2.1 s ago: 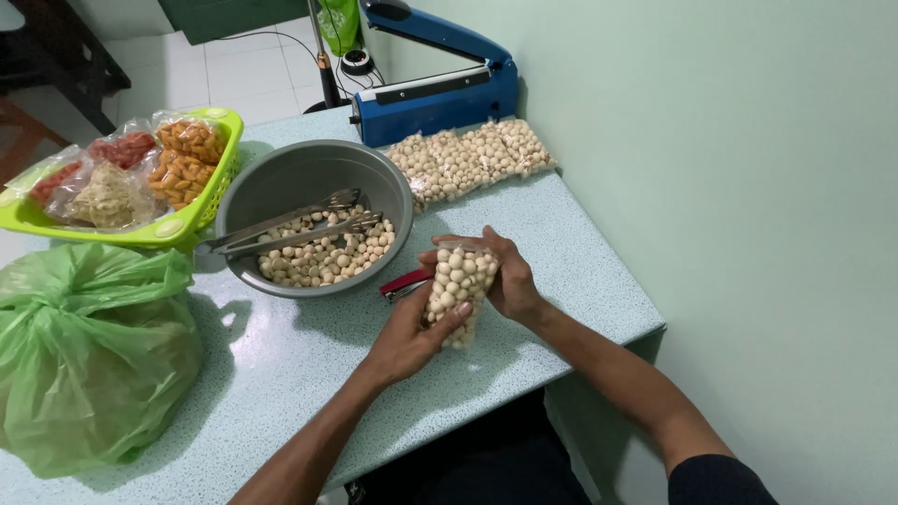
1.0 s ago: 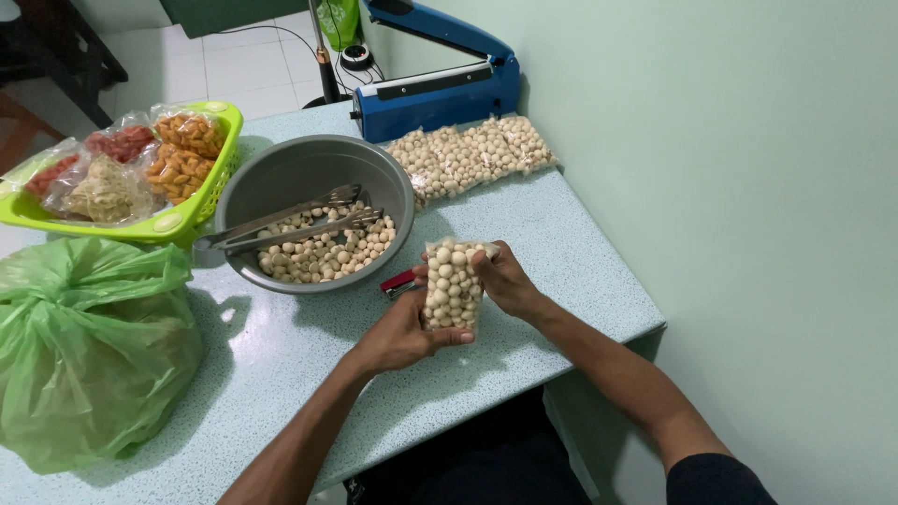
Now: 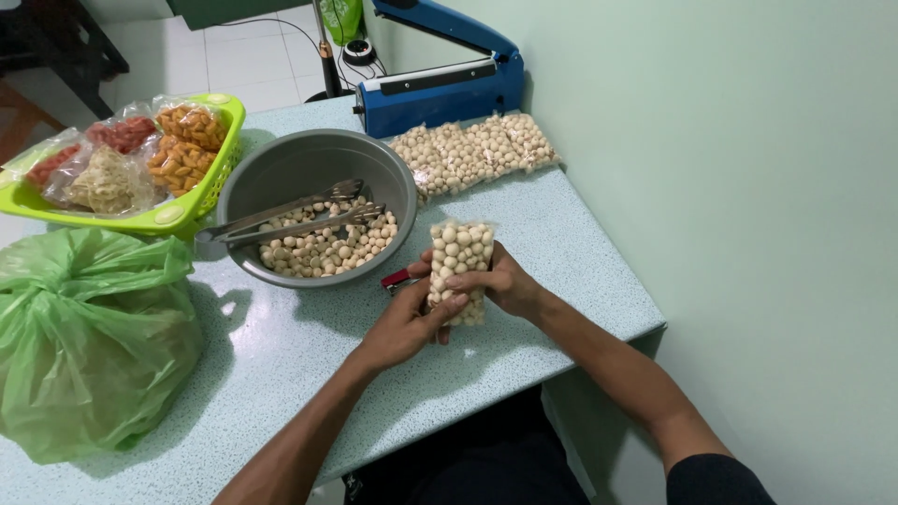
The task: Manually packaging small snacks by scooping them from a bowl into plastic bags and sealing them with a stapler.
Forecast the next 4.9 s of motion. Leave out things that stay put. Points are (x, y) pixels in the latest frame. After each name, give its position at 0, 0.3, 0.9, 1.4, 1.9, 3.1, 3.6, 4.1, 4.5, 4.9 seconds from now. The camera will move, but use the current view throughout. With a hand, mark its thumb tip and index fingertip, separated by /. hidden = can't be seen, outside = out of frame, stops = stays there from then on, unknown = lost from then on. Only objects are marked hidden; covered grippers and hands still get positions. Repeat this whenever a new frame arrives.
left hand: (464, 301)/(460, 309) (472, 311)/(458, 319) (458, 289)/(462, 305) (454, 283)/(458, 288) (447, 289)/(451, 280) (486, 325)/(464, 300) (473, 340)/(451, 302) (467, 333)/(446, 319) (468, 334)/(444, 322) (479, 328)/(444, 326)
right hand: (439, 289)/(425, 243) (442, 287)/(432, 244) (445, 269)/(436, 241) (452, 257)/(423, 242) (455, 266)/(439, 262) (452, 258)/(442, 245) (448, 276)/(441, 253) (441, 282)/(436, 258) (438, 283)/(432, 261) (449, 279)/(436, 260)

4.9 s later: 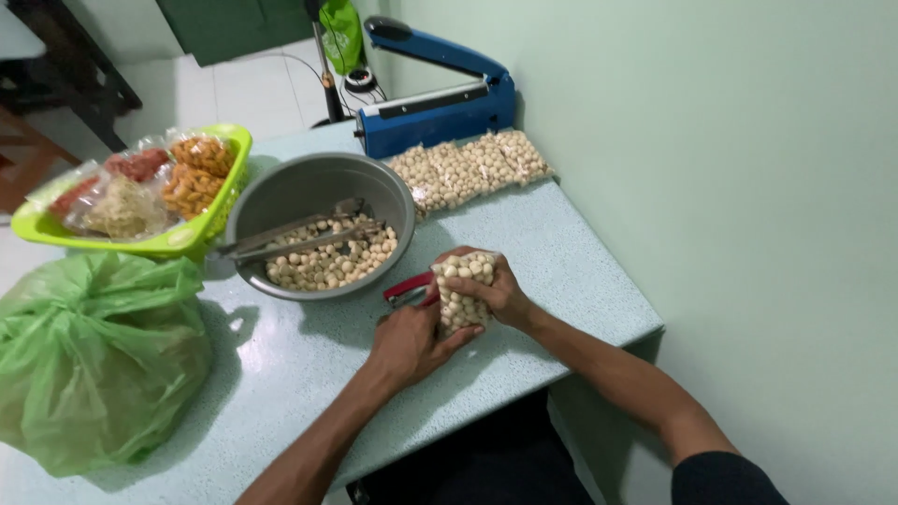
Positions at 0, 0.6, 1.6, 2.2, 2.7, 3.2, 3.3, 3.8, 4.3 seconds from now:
clear bag filled with round snacks: (464, 290) (454, 264) (445, 257) (498, 171) (513, 151) (550, 119) (553, 111) (563, 103) (578, 77)
left hand: (478, 331)/(444, 332) (465, 301)/(441, 315) (463, 301)/(445, 311) (470, 326)/(466, 311) (473, 339)/(469, 322) stops
right hand: (447, 284)/(434, 266) (452, 273)/(446, 252) (448, 271)/(441, 248) (500, 153)/(488, 162) (510, 142)/(510, 139) (544, 136)/(557, 111) (553, 129)/(563, 105) (599, 101)/(569, 95) (597, 107)/(605, 72)

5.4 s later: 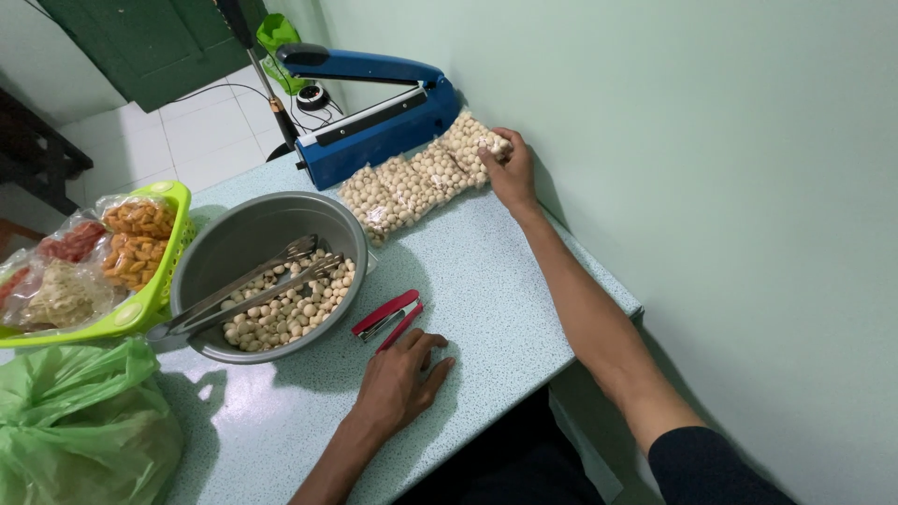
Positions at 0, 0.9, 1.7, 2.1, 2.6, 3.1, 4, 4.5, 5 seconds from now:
right hand: (480, 149)/(491, 131) (488, 151)/(500, 139) (479, 173)/(471, 153) (476, 177)/(476, 156) (484, 178)/(480, 154) (477, 177)/(477, 155) (492, 174)/(482, 157) (463, 164)/(479, 139) (474, 170)/(480, 143)

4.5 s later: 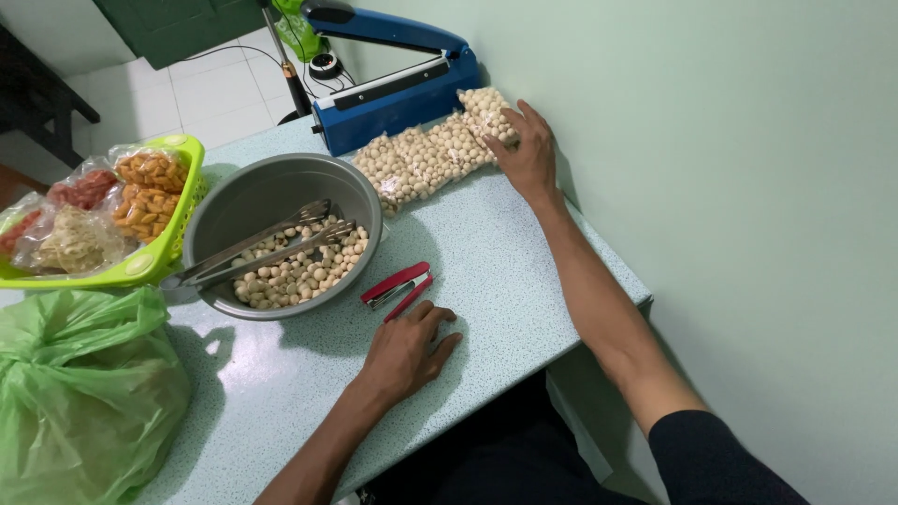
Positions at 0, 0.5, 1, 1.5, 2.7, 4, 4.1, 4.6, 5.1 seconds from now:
right hand: (484, 136)/(502, 111) (494, 143)/(502, 116) (434, 163)/(430, 149) (386, 237)/(379, 213) (394, 231)/(397, 238) (388, 228)/(396, 226) (382, 225)/(390, 223) (375, 205)/(371, 202) (387, 191)/(377, 189)

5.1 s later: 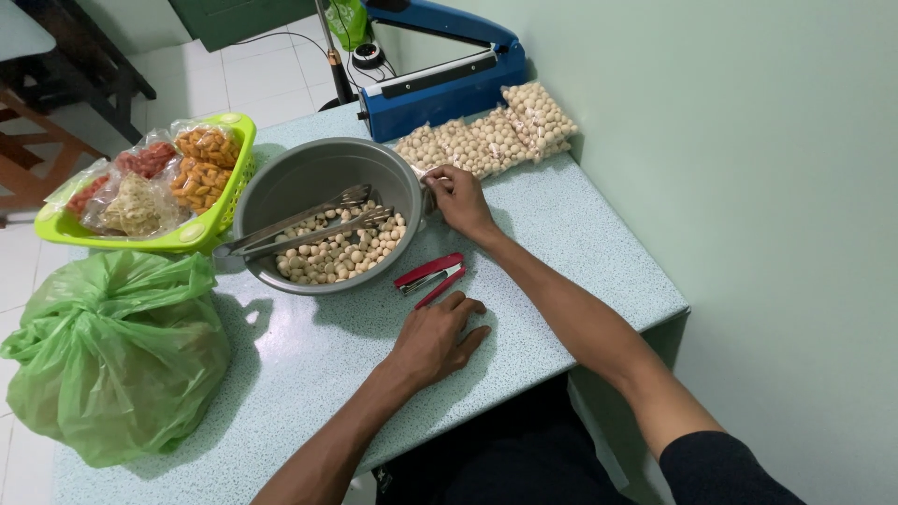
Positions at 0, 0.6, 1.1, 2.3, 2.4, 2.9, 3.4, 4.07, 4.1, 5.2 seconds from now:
empty clear plastic bag: (425, 188) (433, 155) (461, 188) hidden hidden (491, 227) (493, 275) (464, 252) (463, 253) (436, 240)
left hand: (482, 327)/(483, 311) (482, 330)/(483, 313) (482, 330)/(482, 313) (481, 329)/(482, 312) (481, 329)/(482, 312) (483, 301)/(455, 273) (480, 306)/(456, 262) (422, 267)/(439, 278) (416, 265)/(437, 276) (405, 264)/(420, 257)
right hand: (429, 181)/(420, 178) (436, 160)/(443, 165) (451, 155)/(438, 174) (432, 230)/(431, 222) (432, 226)/(429, 221) (441, 204)/(448, 204) (489, 202)/(464, 232) (487, 194)/(442, 217) (490, 192)/(442, 214) (450, 236)/(442, 202)

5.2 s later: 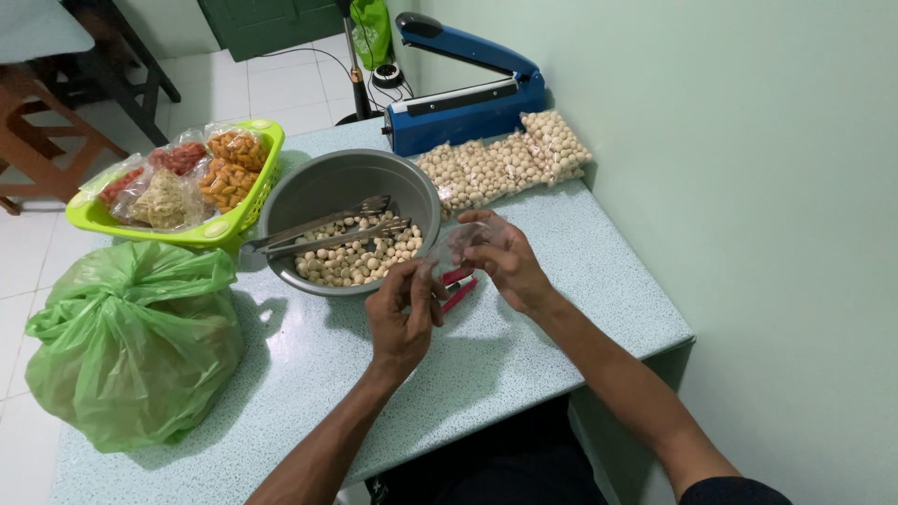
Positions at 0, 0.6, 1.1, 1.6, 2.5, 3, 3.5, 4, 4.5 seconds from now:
empty clear plastic bag: (452, 252) (487, 245) (485, 244) (491, 247) (491, 274) (478, 265) (480, 277) stops
left hand: (422, 272)/(436, 267) (453, 281)/(455, 296) (454, 280)/(465, 287) (468, 289)/(469, 283) (477, 299)/(472, 285) (467, 299)/(467, 299) (485, 313)/(479, 291) (468, 300)/(467, 315) (459, 286)/(480, 308)
right hand: (465, 250)/(459, 217) (530, 189)/(507, 185) (522, 189)/(500, 191) (506, 200)/(502, 204) (501, 205)/(498, 210) (499, 203)/(489, 201) (473, 231)/(487, 245) (485, 214)/(473, 214) (484, 212)/(473, 220)

